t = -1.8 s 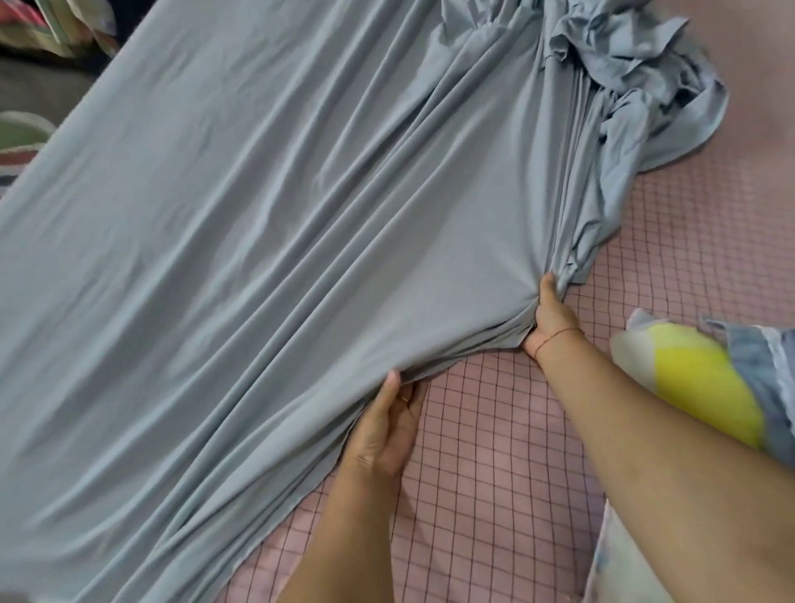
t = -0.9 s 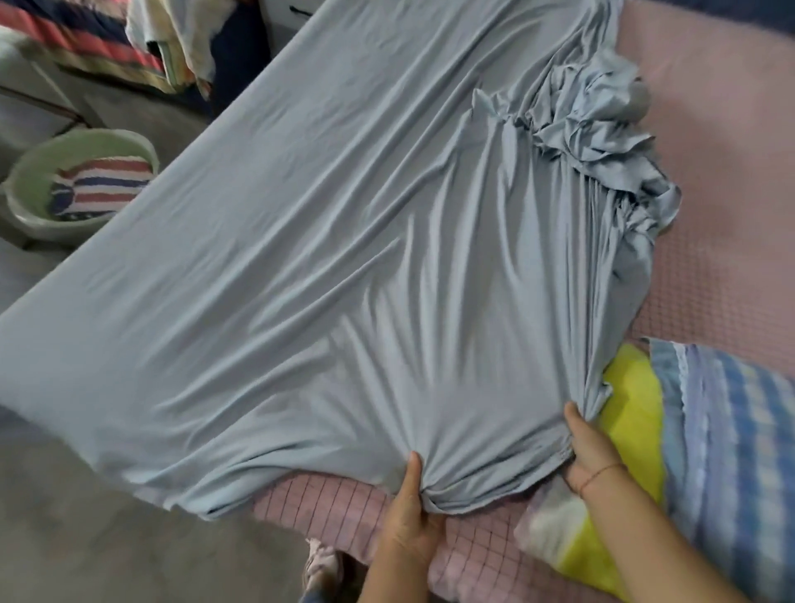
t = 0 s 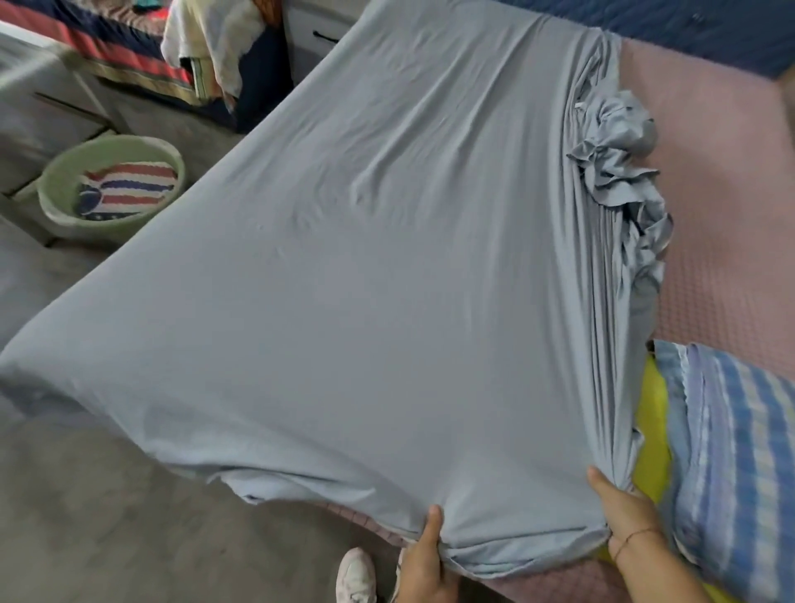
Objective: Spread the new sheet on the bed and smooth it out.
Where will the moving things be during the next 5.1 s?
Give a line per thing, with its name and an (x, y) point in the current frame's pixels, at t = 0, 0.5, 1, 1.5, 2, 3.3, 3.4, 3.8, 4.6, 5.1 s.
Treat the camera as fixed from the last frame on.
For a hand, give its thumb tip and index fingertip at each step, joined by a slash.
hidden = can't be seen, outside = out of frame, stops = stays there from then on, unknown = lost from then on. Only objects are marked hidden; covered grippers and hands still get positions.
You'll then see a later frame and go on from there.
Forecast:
gray-blue bed sheet: (385, 267) (392, 273) (408, 294) (420, 305) (412, 294) (425, 192) stops
blue and white checked pillow: (739, 466) (739, 466) (739, 466) (739, 466) (739, 466) (692, 498) (701, 502) (745, 521) outside (702, 571)
left hand: (448, 506)/(457, 502) (438, 522)/(440, 522) (449, 524)/(463, 515) (480, 567)/(470, 578) (448, 592)/outside outside unknown
right hand: (583, 466)/(590, 474) (583, 479)/(586, 480) (590, 490)/(591, 487) (574, 493)/(578, 498) (565, 494)/(572, 515) outside unknown

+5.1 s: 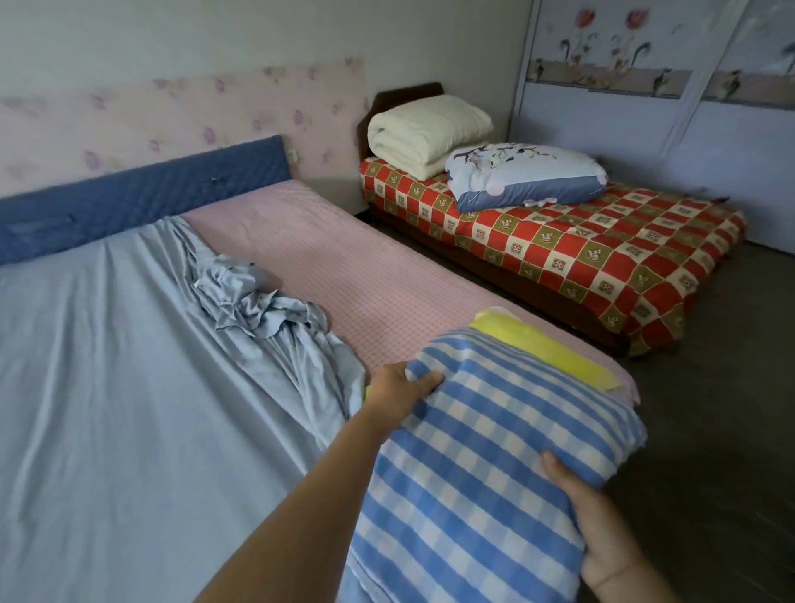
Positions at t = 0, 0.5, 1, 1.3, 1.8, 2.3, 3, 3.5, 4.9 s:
blue and white checked pillow: (478, 472) outside outside outside outside outside outside outside outside
yellow pillow: (547, 348) (547, 348) (547, 348) (547, 348) (547, 348) (547, 348) (547, 348) (547, 348) (486, 382)
left hand: (443, 371)/(429, 380) (266, 587)/(253, 594) outside outside outside outside outside outside (461, 353)/(432, 354)
right hand: (532, 447)/(529, 438) outside outside outside outside outside outside outside/(349, 587) (508, 398)/(540, 429)

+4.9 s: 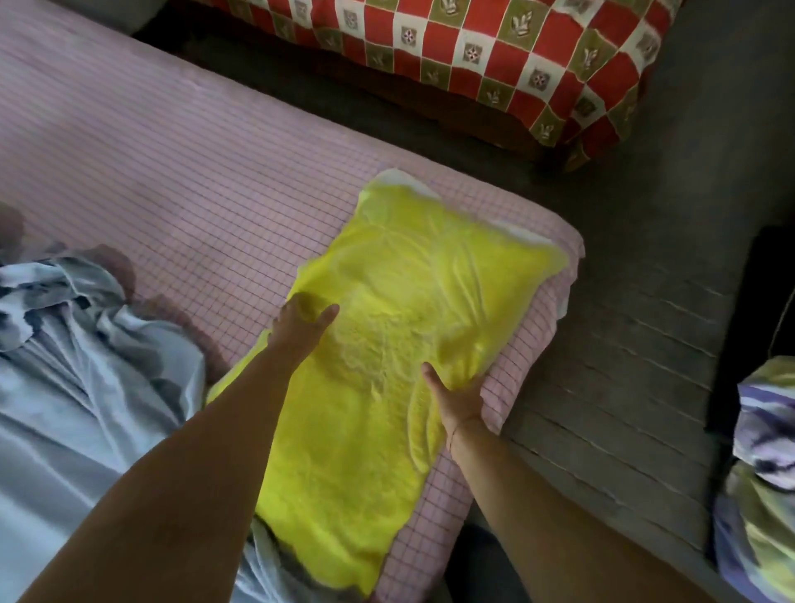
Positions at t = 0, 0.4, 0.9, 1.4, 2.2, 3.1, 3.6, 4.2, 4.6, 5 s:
yellow pillow: (379, 367) (382, 370) (404, 354) (377, 427) outside outside outside outside outside outside
left hand: (339, 300)/(300, 300) (354, 307)/(316, 318) (329, 257)/(313, 257) (65, 536)/(71, 472) unknown
right hand: (422, 360)/(472, 369) (408, 347)/(431, 349) (461, 343)/(448, 306) unknown

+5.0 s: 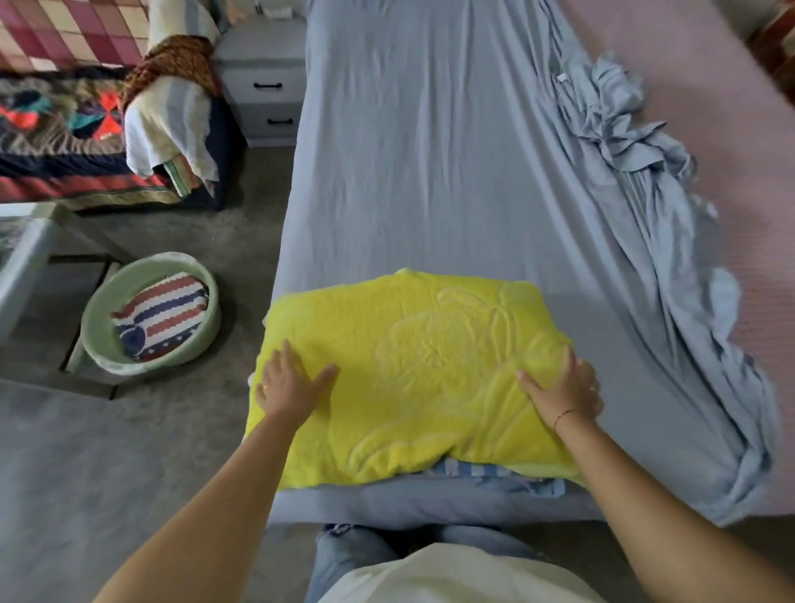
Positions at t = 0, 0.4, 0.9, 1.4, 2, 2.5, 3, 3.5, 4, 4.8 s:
yellow pillow: (416, 373) (469, 377) stops
left hand: (332, 363)/(280, 341) (396, 350)/(356, 314) (695, 373)/(647, 316) outside outside outside outside outside outside (726, 261)/(704, 285)
right hand: (516, 371)/(566, 349) (565, 380)/(606, 367) outside outside outside outside outside outside outside (728, 212)/(700, 227)

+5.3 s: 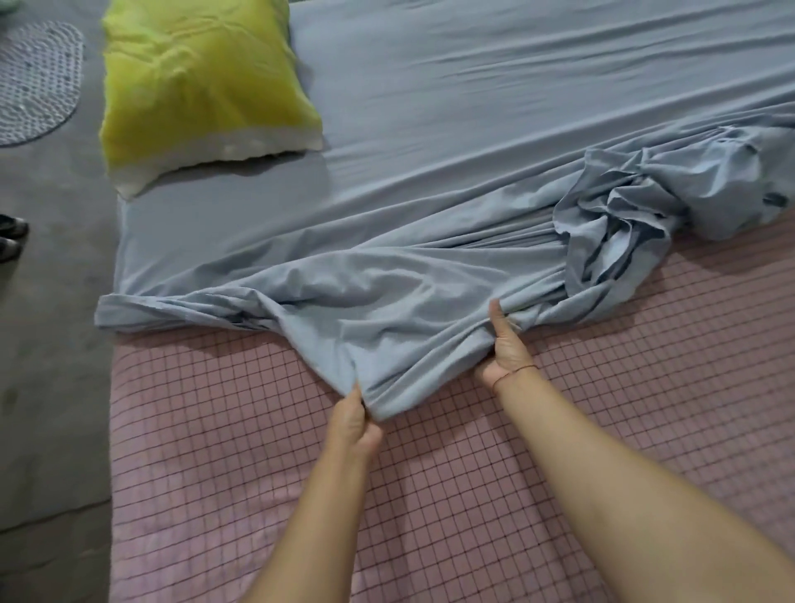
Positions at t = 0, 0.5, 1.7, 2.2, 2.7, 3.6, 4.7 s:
gray-blue bed sheet: (472, 174) (452, 290) outside outside outside outside outside
left hand: (370, 364)/(381, 362) (345, 453)/(364, 441) outside outside outside outside outside
right hand: (481, 293)/(460, 304) (498, 484)/(473, 445) outside outside outside outside outside

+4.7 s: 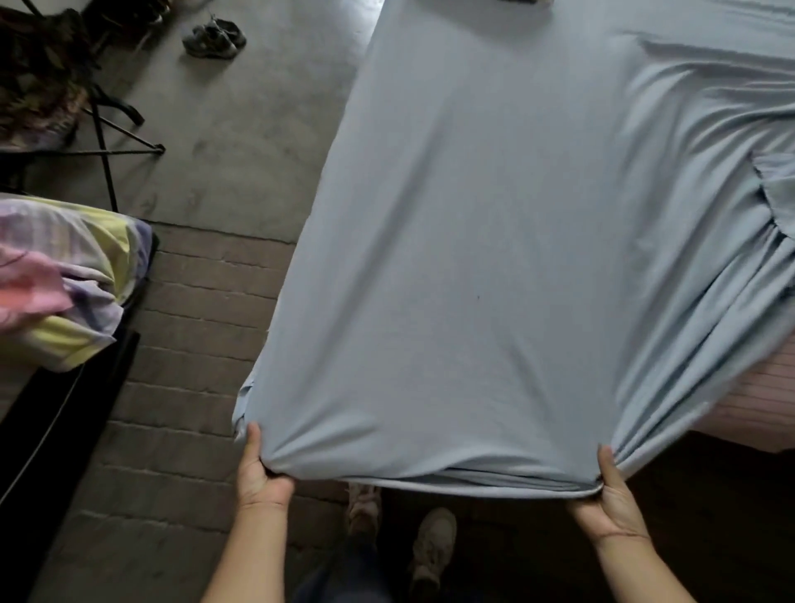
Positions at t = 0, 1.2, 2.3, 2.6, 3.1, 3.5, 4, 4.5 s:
gray-blue bed sheet: (534, 199) (599, 147) (599, 147) (625, 126) (620, 131) (656, 123) (690, 134) (750, 141)
left hand: (260, 417)/(278, 410) (331, 360)/(355, 366) outside outside outside outside outside outside
right hand: (588, 438)/(564, 418) (671, 466)/(616, 440) outside outside outside outside outside outside

